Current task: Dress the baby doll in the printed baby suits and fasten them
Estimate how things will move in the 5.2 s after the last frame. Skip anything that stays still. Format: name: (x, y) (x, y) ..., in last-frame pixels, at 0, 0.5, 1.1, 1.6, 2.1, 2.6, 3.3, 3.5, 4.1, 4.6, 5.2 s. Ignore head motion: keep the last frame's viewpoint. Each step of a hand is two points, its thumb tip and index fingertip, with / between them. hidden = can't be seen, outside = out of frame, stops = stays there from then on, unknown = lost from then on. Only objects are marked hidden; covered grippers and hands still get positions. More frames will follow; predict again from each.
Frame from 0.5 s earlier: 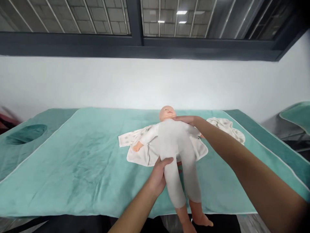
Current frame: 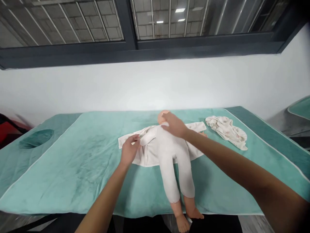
baby doll: (172, 144) (171, 139) (174, 142) (172, 143) (171, 142) (164, 140) (160, 130) (158, 128) (158, 128) (161, 129) (165, 142)
printed baby shirt: (154, 148) (150, 152) (153, 151) (152, 145) (151, 141) (155, 136) (177, 147) (177, 147) (178, 142) (181, 143) (174, 134)
left hand: (144, 143)/(143, 138) (137, 138)/(136, 140) (150, 134)/(152, 136) (139, 131)/(140, 133) (150, 125)/(150, 126) (157, 121)/(157, 119) (178, 127)/(182, 118) (177, 125)/(180, 121) (170, 124)/(174, 124) (182, 133)/(181, 121) (173, 121)/(177, 119)
right hand: (165, 122)/(166, 114) (142, 143)/(144, 138) (147, 136)/(146, 134) (185, 130)/(186, 139) (177, 137)/(176, 135) (168, 135)/(166, 131) (167, 140)/(162, 133) (172, 138)/(168, 134) (189, 128)/(193, 130) (191, 124)/(192, 124) (179, 140)/(173, 125)

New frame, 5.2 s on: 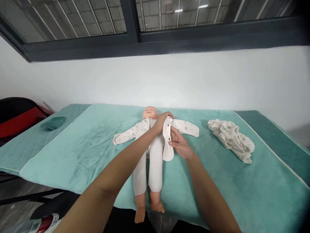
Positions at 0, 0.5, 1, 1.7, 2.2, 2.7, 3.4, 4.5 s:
baby doll: (153, 142) (150, 143) (152, 139) (155, 135) (158, 136) stops
printed baby shirt: (167, 135) (154, 137) (152, 140) (139, 132) (113, 142) (132, 198) stops
printed baby pants: (232, 138) (232, 138) (232, 138) (232, 138) (229, 133) (218, 135) (134, 139) (124, 160)
left hand: (169, 121)/(174, 119) (149, 119)/(151, 120) (142, 130)/(141, 129) (140, 134)/(141, 132) (137, 135)/(142, 136) unknown
right hand: (169, 142)/(167, 125) (168, 154)/(157, 143) (165, 138)/(164, 132) (168, 137)/(168, 133) (226, 137)/(233, 137) (205, 125)/(208, 123) (111, 113)/(145, 107) (100, 120)/(125, 125)

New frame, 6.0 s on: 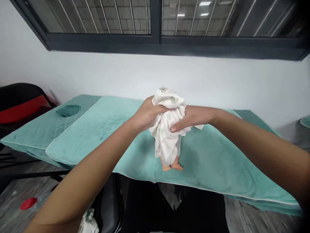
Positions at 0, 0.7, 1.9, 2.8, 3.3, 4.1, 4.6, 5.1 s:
printed baby pants: (168, 123) (164, 130) (169, 172) (176, 156) (170, 146) (166, 141) (163, 143) (165, 144)
left hand: (174, 105)/(174, 100) (165, 131)/(170, 121) (177, 158)/(179, 157) (177, 144)/(173, 145) (168, 131)/(168, 129) (162, 126)/(163, 129) (158, 128)/(157, 130) (157, 129)/(159, 129)
right hand: (175, 125)/(164, 118) (177, 111)/(165, 114) (180, 159)/(174, 158) (182, 145)/(180, 142) (183, 139)/(178, 137) (185, 134)/(181, 134) (158, 130)/(159, 130) (166, 130)/(159, 125)

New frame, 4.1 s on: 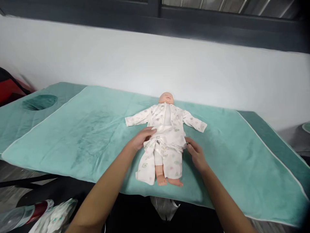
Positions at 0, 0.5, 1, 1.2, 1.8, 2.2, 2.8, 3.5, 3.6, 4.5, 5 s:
baby doll: (166, 123) (166, 123) (166, 123) (166, 123) (166, 123) (166, 123) (166, 123) (166, 123) (166, 123) (164, 130) (164, 129)
printed baby pants: (162, 150) (158, 156) (159, 157) (160, 156) (155, 159) (161, 155) (160, 153) (164, 152) (164, 152) (162, 181) (164, 178)
left hand: (158, 131)/(159, 134) (152, 134)/(152, 134) (151, 135)/(154, 133) (158, 143)/(158, 132) (151, 135)/(148, 137) (157, 143)/(156, 133) (154, 135)/(154, 134) (160, 138)/(158, 134) (158, 136)/(156, 132) (152, 186)/(151, 175) (161, 180)/(159, 174)
right hand: (187, 144)/(182, 141) (153, 137)/(154, 137) (163, 139)/(155, 131) (164, 128)/(157, 126) (158, 151)/(157, 148) (163, 132)/(158, 131) (161, 142)/(156, 138) (164, 140)/(157, 135) (164, 148)/(155, 138) (160, 166)/(158, 165) (160, 167)/(158, 164)

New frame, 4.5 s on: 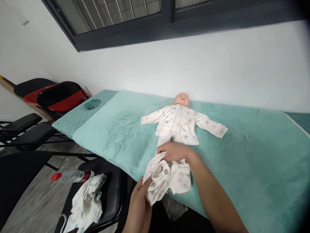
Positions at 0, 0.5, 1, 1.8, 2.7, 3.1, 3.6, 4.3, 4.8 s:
baby doll: (175, 129) (175, 129) (177, 122) stops
printed baby shirt: (178, 124) (178, 124) (178, 124) (178, 118) (202, 120) stops
printed baby pants: (166, 177) (167, 175) (167, 168) (166, 166) (166, 165) (166, 161) (166, 156) (170, 150) (171, 148)
left hand: (152, 177)/(154, 168) (160, 173)/(162, 169) (151, 142)/(150, 150) (169, 127)/(169, 122) (162, 137)/(161, 137) (159, 129)/(163, 124) (164, 121)/(167, 119) (166, 121)/(167, 122) (164, 113)/(163, 114)
right hand: (163, 162)/(161, 161) (162, 162)/(161, 160) (164, 149)/(160, 147) (183, 125)/(186, 122) (178, 138)/(178, 138) (176, 141)/(178, 140) (187, 127)/(186, 126) (184, 119)/(185, 122) (181, 110)/(184, 112)

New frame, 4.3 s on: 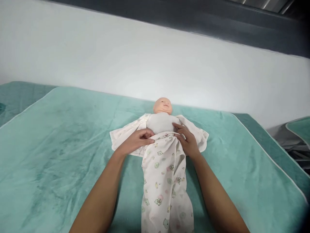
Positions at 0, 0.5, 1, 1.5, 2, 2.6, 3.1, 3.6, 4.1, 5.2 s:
printed baby pants: (166, 180) (164, 173) (165, 178) (166, 180) (166, 181) (164, 183) (167, 177) stops
left hand: (155, 139)/(154, 139) (147, 125)/(146, 127) (148, 138)/(150, 136) (149, 141)/(146, 141) (146, 135)/(145, 139) (147, 135)/(142, 138) (150, 137)/(147, 131) (148, 141)/(149, 138) (149, 147)/(148, 141) (147, 137)/(146, 133)
right hand: (176, 134)/(176, 136) (169, 120)/(172, 123) (181, 137)/(182, 142) (181, 143)/(182, 142) (184, 133)/(182, 140) (178, 140)/(182, 142) (180, 129)/(184, 130) (179, 129)/(181, 135) (180, 142)/(180, 138) (179, 135)/(180, 133)

